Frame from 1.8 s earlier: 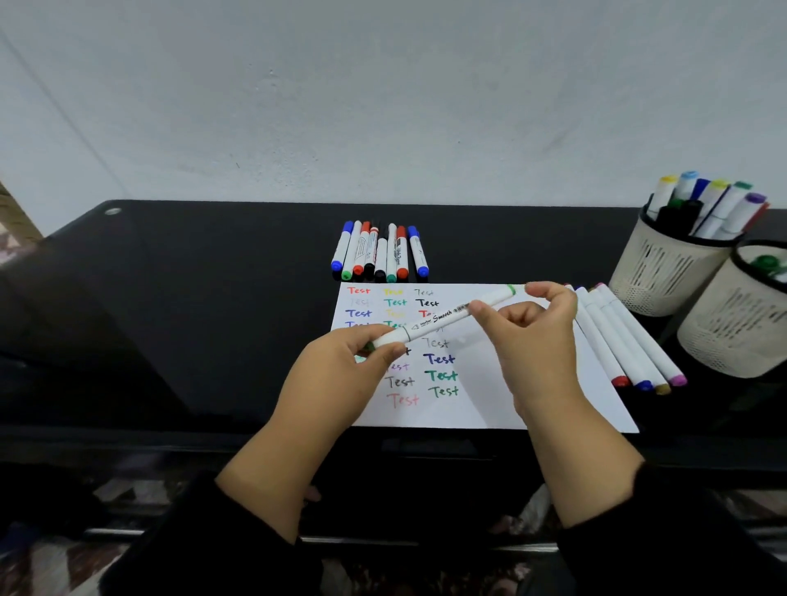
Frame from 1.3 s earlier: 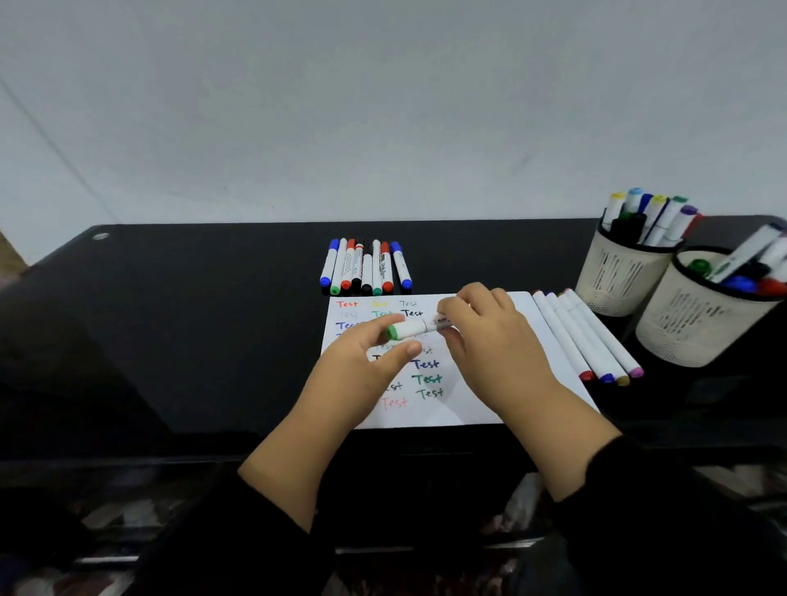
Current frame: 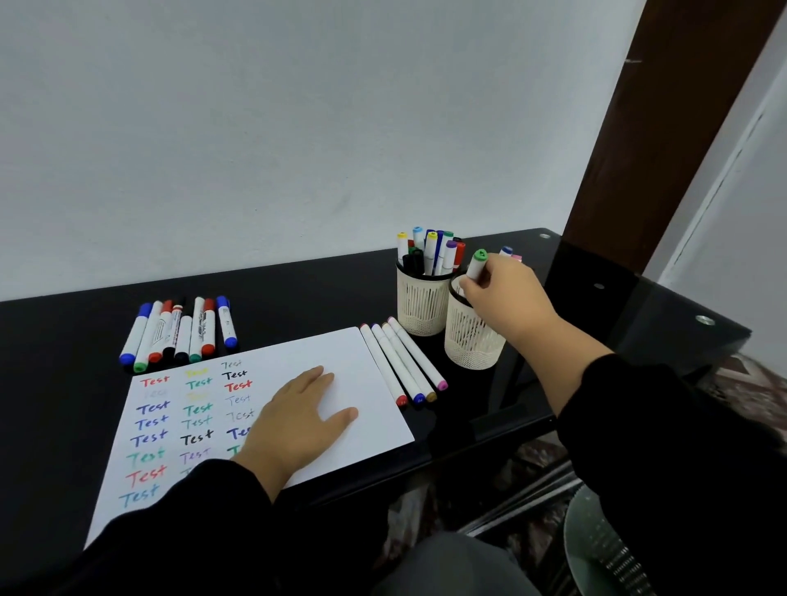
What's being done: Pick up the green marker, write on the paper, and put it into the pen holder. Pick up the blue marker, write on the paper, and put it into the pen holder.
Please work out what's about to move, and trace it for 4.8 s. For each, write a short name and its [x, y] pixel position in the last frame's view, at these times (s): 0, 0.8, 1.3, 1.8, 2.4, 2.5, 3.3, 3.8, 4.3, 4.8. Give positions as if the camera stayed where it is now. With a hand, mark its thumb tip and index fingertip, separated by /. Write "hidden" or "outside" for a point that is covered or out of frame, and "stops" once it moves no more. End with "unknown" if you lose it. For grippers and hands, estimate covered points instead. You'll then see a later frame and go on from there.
white marker with light green ends: [475, 268] [469, 281] [477, 289] stops
blue whiteboard marker: [226, 322] [226, 322] [226, 322] [226, 322] [229, 315] [232, 311] [249, 383] [251, 377] [248, 369] [231, 379]
blue marker cap: [223, 302] [223, 302] [223, 302] [223, 302] [223, 302] [223, 298] [208, 413] [219, 416] [219, 410] [211, 423]
left hand: [354, 399]/[331, 363] [354, 400]/[331, 364] [319, 389]/[303, 358] [219, 403]/[199, 366] [219, 404]/[201, 366] [218, 405]/[200, 365] [202, 408]/[200, 381] [208, 415]/[212, 422] [200, 404]/[208, 428] [176, 411]/[200, 445]
right hand: [465, 273]/[473, 278] [457, 274]/[460, 260] [356, 299]/[354, 294] [253, 325]/[247, 315] [232, 334]/[235, 324] [236, 329]/[238, 318] [272, 346]/[254, 363] [222, 362]/[222, 386] [217, 358]/[217, 383] [200, 369]/[201, 391]

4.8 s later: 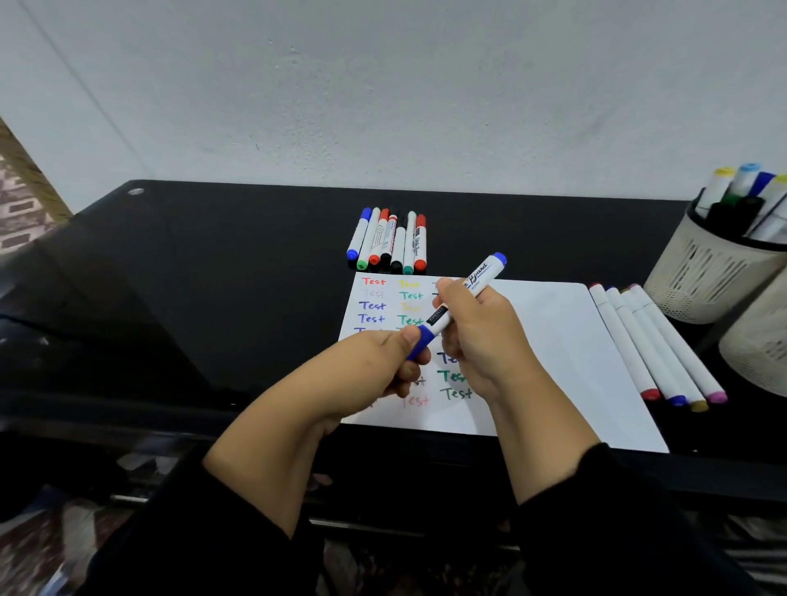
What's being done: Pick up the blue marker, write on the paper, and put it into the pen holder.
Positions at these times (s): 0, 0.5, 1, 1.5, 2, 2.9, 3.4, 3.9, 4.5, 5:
blue whiteboard marker: [457, 302] [494, 288] [530, 330] [522, 373] [520, 375] [530, 374] [541, 371] [559, 352] [521, 348] [504, 347]
blue marker cap: [421, 339] [394, 335] [393, 347] [403, 357] [401, 356] [400, 358] [399, 358] [430, 368] [435, 365] [439, 362]
left hand: [414, 318]/[430, 360] [392, 326]/[405, 351] [402, 346]/[399, 336] [414, 361]/[408, 341] [412, 360]/[405, 341] [413, 361]/[405, 340] [412, 362]/[406, 340] [445, 380]/[454, 361] [460, 377]/[467, 362] [459, 367]/[468, 372]
right hand: [437, 283]/[438, 306] [479, 271]/[475, 290] [494, 307]/[500, 335] [479, 354]/[505, 383] [478, 358]/[506, 390] [489, 360]/[517, 387] [502, 360]/[528, 386] [519, 326]/[545, 358] [475, 317]/[485, 354] [475, 322]/[516, 351]

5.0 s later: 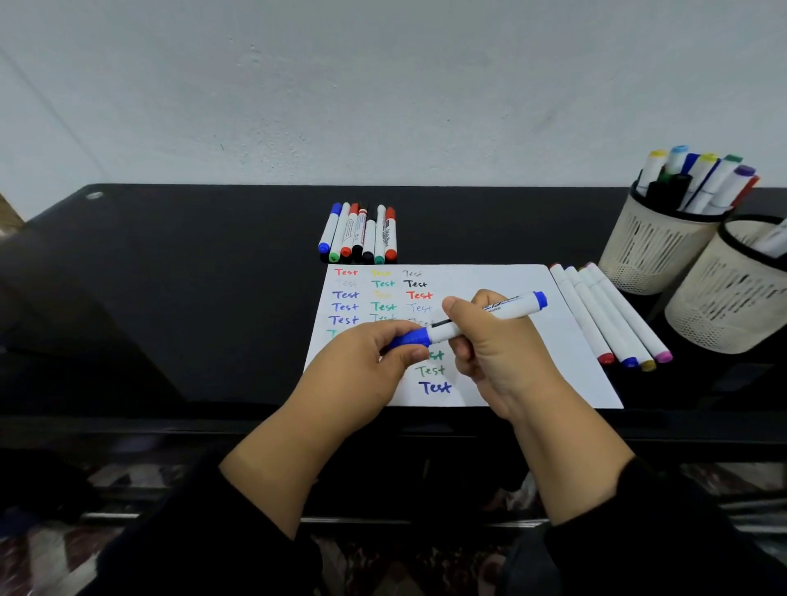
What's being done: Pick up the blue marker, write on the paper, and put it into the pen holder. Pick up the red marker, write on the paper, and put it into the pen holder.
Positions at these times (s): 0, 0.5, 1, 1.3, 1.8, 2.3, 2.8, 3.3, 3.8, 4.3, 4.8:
blue whiteboard marker: [470, 320] [467, 309] [433, 313] [422, 313] [647, 228] outside [780, 215] [770, 226] [777, 229] [786, 244] hidden
blue marker cap: [411, 339] [412, 329] [380, 319] [379, 312] [642, 223] outside outside [771, 223] [778, 227] [786, 242] hidden
left hand: [429, 341]/[437, 342] [420, 320]/[421, 309] [391, 317]/[390, 293] [389, 313]/[392, 288] [512, 317]/[494, 274] [537, 339]/[513, 291] [536, 340]/[514, 292] [535, 340]/[513, 292] [536, 341]/[513, 292] [499, 320]/[470, 276] [405, 310]/[382, 263]
right hand: [443, 299]/[481, 321] [437, 292]/[462, 312] [447, 292]/[446, 299] [436, 324]/[427, 298] [632, 229]/[616, 217] [775, 206]/[774, 202] [744, 220]/[764, 207] [736, 221]/[748, 235] [740, 217]/[740, 229] [612, 204]/[608, 205] [421, 233]/[415, 221]

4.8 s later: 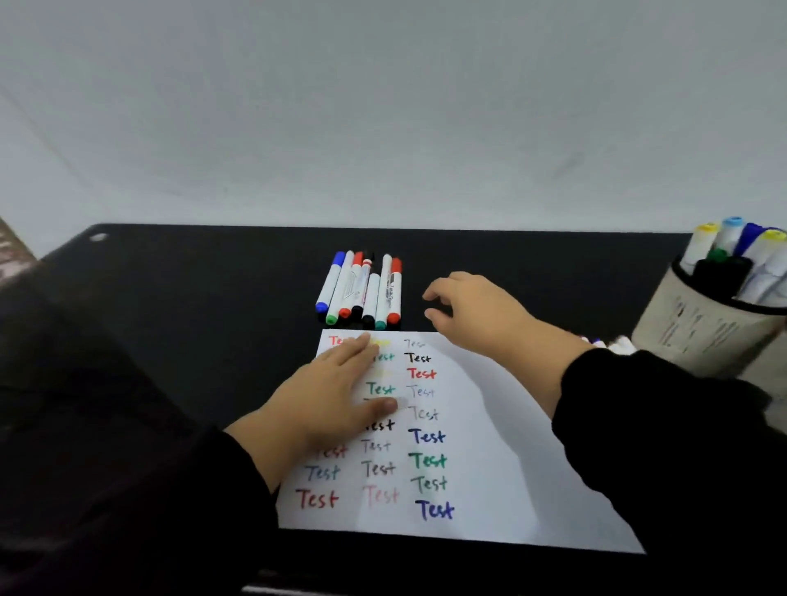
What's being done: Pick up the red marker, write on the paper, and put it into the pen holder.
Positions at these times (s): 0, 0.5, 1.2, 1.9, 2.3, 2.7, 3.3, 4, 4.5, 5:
red whiteboard marker: [395, 290] [398, 291] [457, 326] [463, 388] [459, 382] [447, 371] [430, 374] [495, 350] [511, 339] [495, 315]
red marker cap: [396, 265] [398, 268] [419, 332] [409, 407] [412, 409] [406, 398] [397, 406] [371, 430] [384, 365] [393, 349]
left hand: [403, 396]/[381, 333] [400, 398]/[380, 334] [411, 406]/[379, 339] [405, 424]/[413, 414] [403, 414]/[410, 442] [394, 402]/[399, 443] [375, 401]/[391, 449] [353, 424]/[364, 479] [380, 372]/[383, 368] [393, 349]/[390, 341]
right hand: [425, 302]/[419, 286] [417, 307]/[383, 295] [460, 326]/[471, 319] [436, 364]/[428, 400] [432, 364]/[427, 393] [422, 351]/[420, 385] [409, 356]/[406, 385] [476, 345]/[468, 360] [483, 317]/[471, 337] [468, 305]/[470, 328]

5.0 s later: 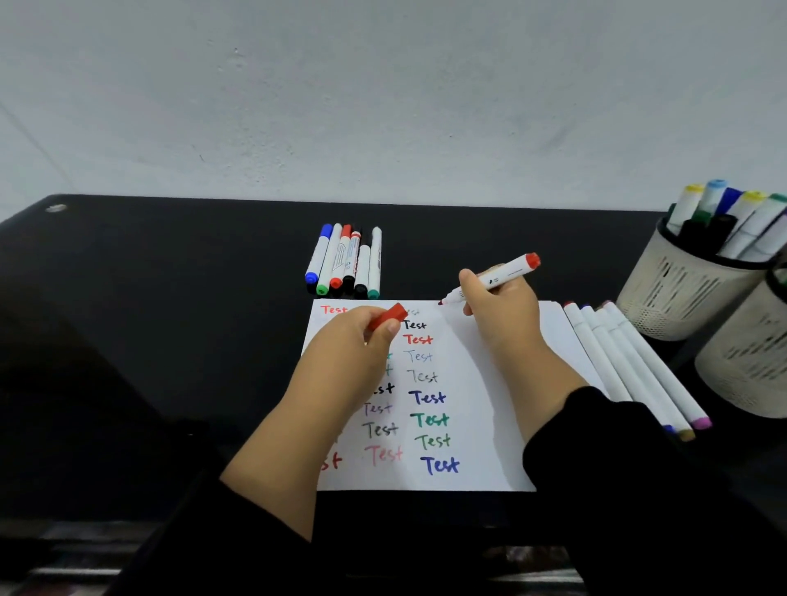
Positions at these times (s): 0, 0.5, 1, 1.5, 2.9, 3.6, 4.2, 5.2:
red whiteboard marker: [492, 279] [483, 284] [488, 285] [494, 283] [474, 281] [460, 306] [430, 300] [543, 293]
red marker cap: [389, 317] [398, 316] [392, 318] [396, 319] [396, 319] [394, 328] [371, 319] [541, 281]
left hand: [394, 310]/[388, 306] [401, 310]/[398, 305] [396, 311]/[391, 305] [399, 311]/[396, 306] [401, 315]/[408, 323] [390, 320]/[404, 327] [367, 310]/[381, 311] [454, 360]/[433, 306]
right hand: [466, 269]/[470, 291] [458, 275]/[465, 293] [463, 276]/[467, 296] [470, 277]/[476, 297] [439, 273]/[441, 292] [424, 287]/[473, 304] [403, 276]/[429, 309] [529, 296]/[518, 279]

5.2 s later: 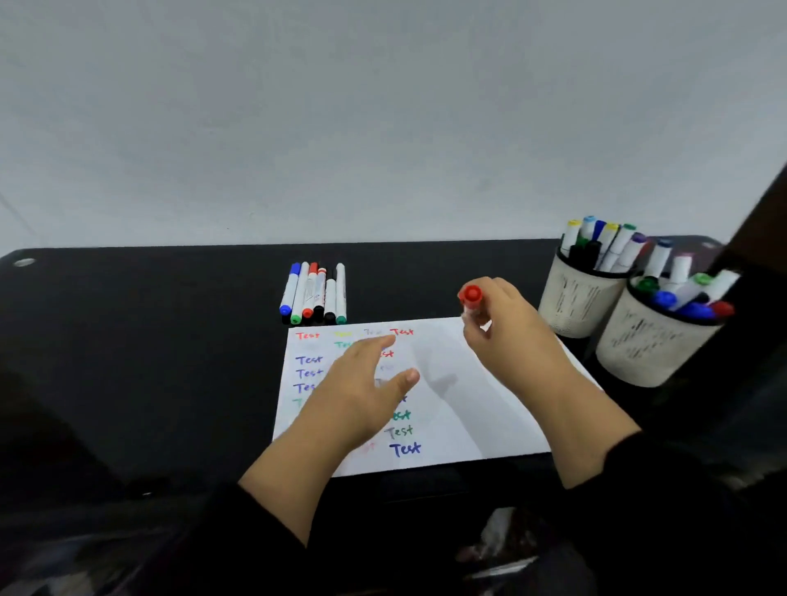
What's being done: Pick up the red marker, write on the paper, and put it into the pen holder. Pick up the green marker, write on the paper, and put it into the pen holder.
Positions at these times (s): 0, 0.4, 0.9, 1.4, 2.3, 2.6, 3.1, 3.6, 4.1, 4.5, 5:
red whiteboard marker: [473, 304] [665, 288] [685, 269] [658, 263] [656, 286] [655, 293] [655, 293] [655, 293] [655, 293] [655, 293] hidden
white marker with dark green ends: [341, 292] [341, 292] [341, 292] [341, 292] [341, 292] [341, 292] [341, 292] [352, 292] [402, 310] [418, 342] [413, 341]
red marker cap: [471, 295] [671, 279] [698, 256] [664, 252] [657, 282] [655, 292] [655, 292] [655, 292] [655, 292] [655, 292] hidden
left hand: [414, 361]/[395, 322] [486, 393]/[453, 340] [486, 397]/[453, 344] [484, 396]/[452, 345] [485, 397]/[454, 348] [425, 371]/[396, 328] [357, 372]/[327, 327] [356, 374]/[327, 329] [353, 327]/[345, 310] [365, 363]/[385, 389] [362, 359]/[371, 391]
right hand: [466, 308]/[457, 295] [638, 277]/[638, 272] [670, 268]/[675, 285] [652, 266]/[673, 226] [619, 276]/[621, 270] [487, 293]/[489, 294] [357, 300]/[339, 283] [365, 305]/[339, 297] [431, 287]/[427, 290] [399, 332]/[402, 351] [390, 331]/[392, 350]

